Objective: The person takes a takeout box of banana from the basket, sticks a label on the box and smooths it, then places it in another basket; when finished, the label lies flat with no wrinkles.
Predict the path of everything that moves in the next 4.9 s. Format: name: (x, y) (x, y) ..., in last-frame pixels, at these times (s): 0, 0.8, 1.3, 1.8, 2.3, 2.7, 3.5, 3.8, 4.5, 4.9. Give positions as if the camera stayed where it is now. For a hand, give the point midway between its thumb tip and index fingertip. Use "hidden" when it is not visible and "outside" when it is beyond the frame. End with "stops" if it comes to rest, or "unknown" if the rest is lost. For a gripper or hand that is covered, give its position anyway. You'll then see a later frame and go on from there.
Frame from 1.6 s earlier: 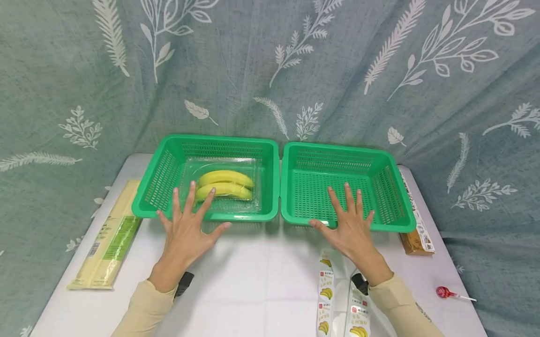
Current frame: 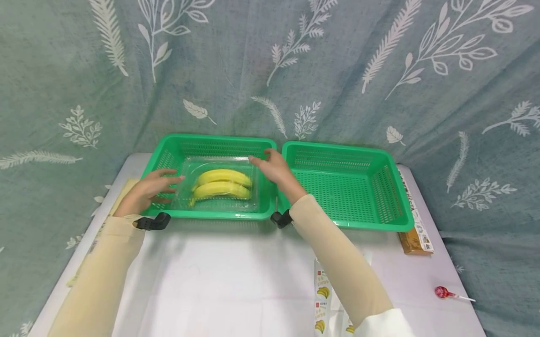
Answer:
clear plastic takeout box of bananas: (219, 184) (219, 184) (219, 184) (220, 184) (218, 185) (218, 181) (227, 175) (229, 182) (242, 222) (249, 247)
left hand: (170, 173) (172, 178) (173, 179) (173, 179) (172, 178) (171, 174) (175, 165) (173, 168) (184, 201) (193, 218)
right hand: (248, 153) (240, 155) (242, 165) (241, 168) (240, 168) (240, 164) (255, 156) (262, 162) (278, 204) (285, 227)

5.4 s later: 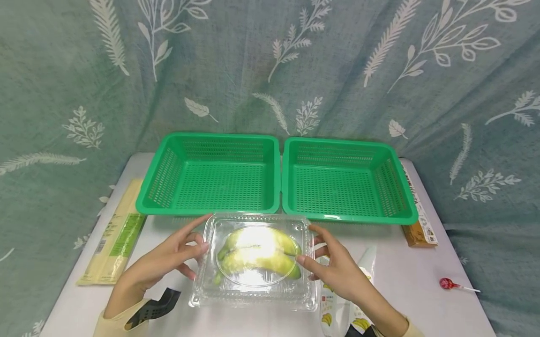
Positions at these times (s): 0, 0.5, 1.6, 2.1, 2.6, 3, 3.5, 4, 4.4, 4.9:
left hand: (200, 228) (206, 237) (212, 235) (211, 229) (211, 229) (210, 229) (200, 229) (202, 232) (209, 237) (213, 240)
right hand: (291, 240) (291, 248) (291, 243) (291, 237) (290, 235) (292, 235) (320, 231) (362, 255) (362, 268) (353, 279)

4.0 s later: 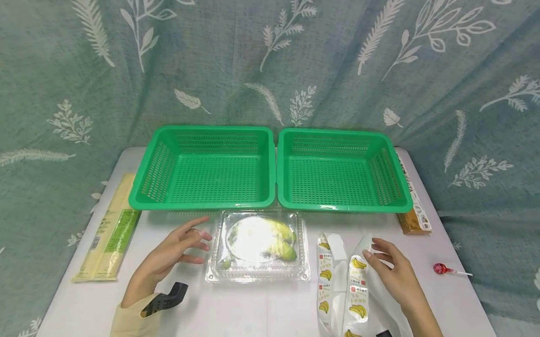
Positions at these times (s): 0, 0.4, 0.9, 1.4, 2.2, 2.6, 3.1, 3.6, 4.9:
white backing strip of banana labels: (343, 288) (343, 288) (343, 290) (345, 289) (342, 293) (339, 290) (332, 290) stops
white banana sticker label: (358, 271) (358, 271) (355, 270) (356, 267) (341, 261) (338, 251) (327, 247) (324, 246) (323, 251)
left hand: (197, 225) (204, 231) (209, 234) (209, 234) (204, 228) (239, 231) (306, 266) (310, 272) (311, 275)
right hand: (357, 243) (357, 257) (349, 267) (349, 262) (335, 253) (333, 241) (323, 238) (321, 237) (307, 261)

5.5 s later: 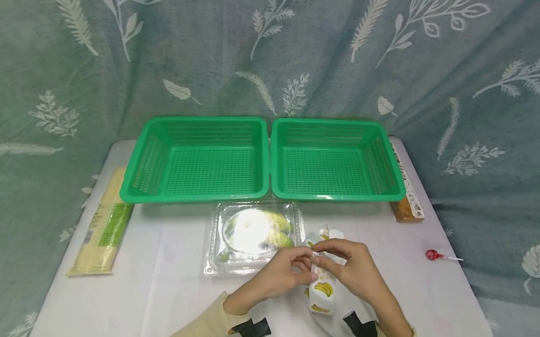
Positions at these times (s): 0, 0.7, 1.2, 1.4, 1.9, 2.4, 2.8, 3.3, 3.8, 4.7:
white backing strip of banana labels: (322, 285) (320, 287) (319, 286) (318, 286) (319, 285) (321, 285) (325, 283) (327, 285) (340, 286) (344, 288)
white banana sticker label: (316, 246) (316, 250) (318, 243) (319, 240) (327, 239) (334, 237) (340, 233) (351, 229) (363, 233) (368, 227)
left hand: (308, 270) (307, 271) (304, 263) (303, 261) (303, 256) (303, 254) (308, 256) (315, 262) (326, 266) (340, 247)
right hand: (301, 254) (305, 252) (312, 244) (316, 240) (324, 232) (332, 230) (339, 226) (348, 223) (356, 225) (358, 223)

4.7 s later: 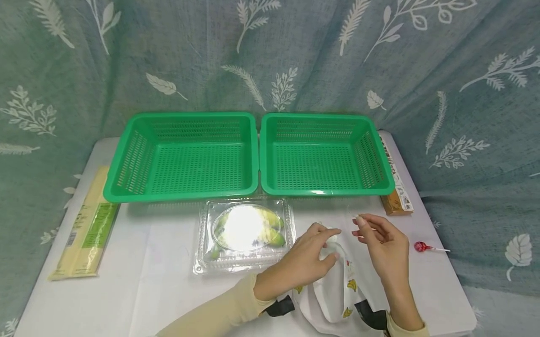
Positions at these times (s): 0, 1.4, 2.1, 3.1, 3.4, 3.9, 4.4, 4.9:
white backing strip of banana labels: (333, 284) (299, 303) stops
white banana sticker label: (357, 222) (318, 214) (307, 216) (294, 215) (288, 214) (284, 221) (276, 229) (263, 228)
left hand: (329, 243) (303, 223) (293, 222) (280, 221) (275, 220) (267, 226) (260, 233) (249, 230)
right hand: (347, 218) (306, 226) (292, 234) (282, 240) (278, 244) (283, 222) (271, 220) (252, 217)

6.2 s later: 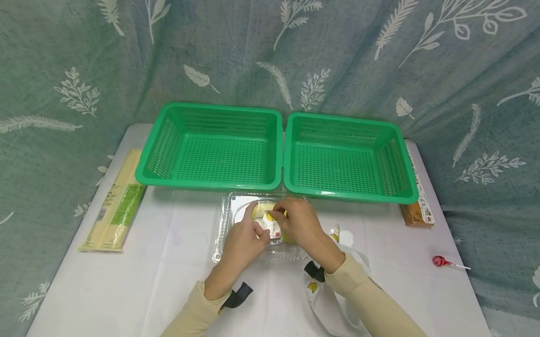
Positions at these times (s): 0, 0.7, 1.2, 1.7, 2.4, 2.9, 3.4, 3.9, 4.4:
left hand: (251, 216) (252, 215) (254, 216) (259, 224) (261, 223) (261, 225) (262, 223) (256, 220) (237, 213)
right hand: (262, 214) (262, 215) (262, 212) (263, 209) (263, 229) (262, 239) (263, 251) (267, 254) (272, 246)

